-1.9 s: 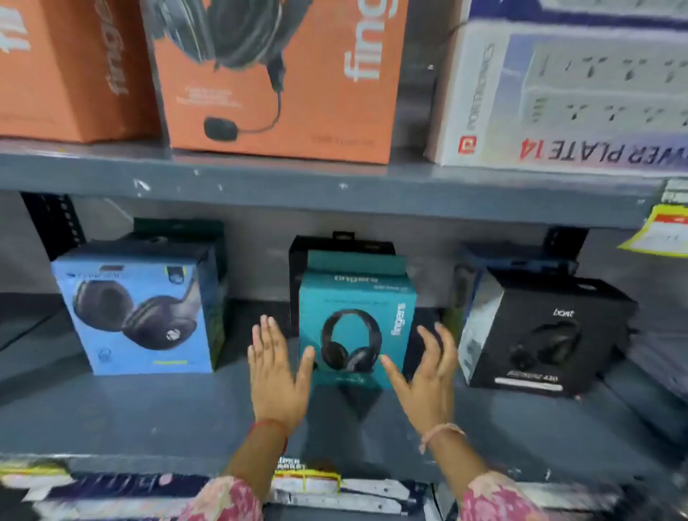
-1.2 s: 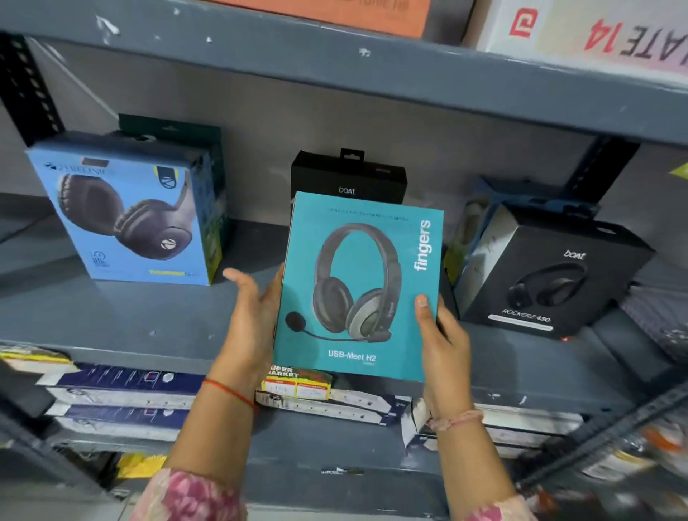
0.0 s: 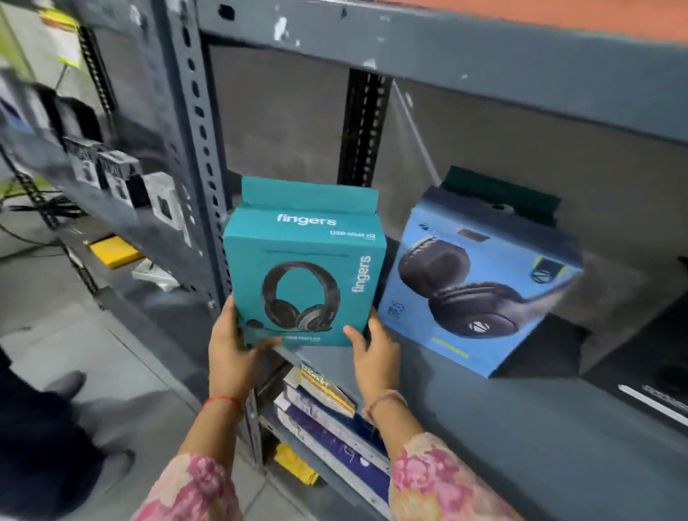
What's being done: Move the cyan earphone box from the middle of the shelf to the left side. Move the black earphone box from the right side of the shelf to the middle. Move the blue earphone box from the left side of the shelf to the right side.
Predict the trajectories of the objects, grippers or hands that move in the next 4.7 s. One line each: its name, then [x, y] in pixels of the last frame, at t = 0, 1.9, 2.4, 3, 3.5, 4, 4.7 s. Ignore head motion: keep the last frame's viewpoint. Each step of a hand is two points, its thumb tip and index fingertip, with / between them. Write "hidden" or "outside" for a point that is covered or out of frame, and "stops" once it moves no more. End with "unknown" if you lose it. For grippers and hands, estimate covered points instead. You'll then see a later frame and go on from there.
black boAt Rockerz headphone box: [650, 365] outside outside outside stops
blue Zebronics headphone box: [478, 285] [478, 285] [478, 285] [478, 285] [469, 288] [539, 383] outside
left hand: [281, 339]/[261, 288] outside [664, 463]/[653, 372] [473, 399]/[443, 368] [440, 330]/[377, 298] [468, 423]/[424, 388] outside/[563, 472]
right hand: [347, 324]/[364, 299] outside outside [625, 513]/[669, 490] [490, 341]/[499, 323] [574, 420]/[559, 405] outside

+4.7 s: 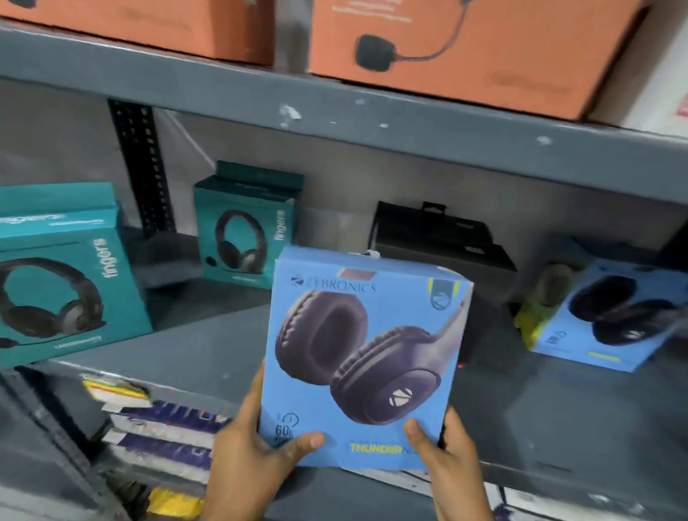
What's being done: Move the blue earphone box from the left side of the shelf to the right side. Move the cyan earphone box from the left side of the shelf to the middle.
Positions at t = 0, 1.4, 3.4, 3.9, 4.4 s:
cyan Fingers headset box: [59, 281] hidden [166, 291] [242, 277] [250, 266]
blue Zebronics headphone box: [365, 360] [654, 355] hidden hidden hidden
left hand: [325, 445]/[281, 360] [578, 387]/[551, 348] unknown
right hand: [398, 445]/[409, 399] [668, 408]/[687, 413] [197, 290]/[217, 260] [253, 308]/[277, 284] [262, 307]/[290, 276]

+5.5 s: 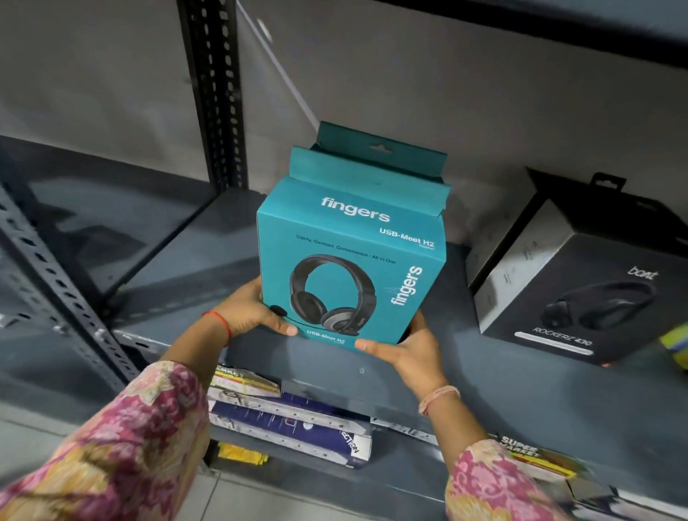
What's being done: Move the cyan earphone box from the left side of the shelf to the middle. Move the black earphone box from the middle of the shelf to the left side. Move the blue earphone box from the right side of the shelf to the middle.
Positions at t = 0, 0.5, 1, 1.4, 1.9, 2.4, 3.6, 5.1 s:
cyan Fingers headset box: [346, 269] [338, 271] [317, 265] [317, 265] [317, 265] [317, 265] [317, 265] hidden
black boAt Rockerz headphone box: [581, 290] [581, 290] [581, 290] [576, 287] [568, 320] [575, 335] [544, 329] [544, 329]
second cyan Fingers headset box: [378, 156] [375, 159] [382, 206] [382, 206] [382, 206] [382, 206] [382, 206] hidden
second black boAt headphone box: [586, 209] [586, 209] [586, 209] [583, 201] [583, 222] [586, 229] [554, 230] [554, 230]
left hand: [295, 339]/[299, 297] [303, 352]/[273, 267] [549, 367]/[487, 305] [544, 338]/[499, 284] [519, 374]/[505, 335] [526, 385]/[524, 344] [666, 428]/[678, 385] outside
right hand: [359, 348]/[384, 305] [355, 354]/[426, 283] [594, 381]/[644, 354] [598, 358]/[571, 326] [595, 393]/[600, 352] [601, 413]/[601, 366] outside outside

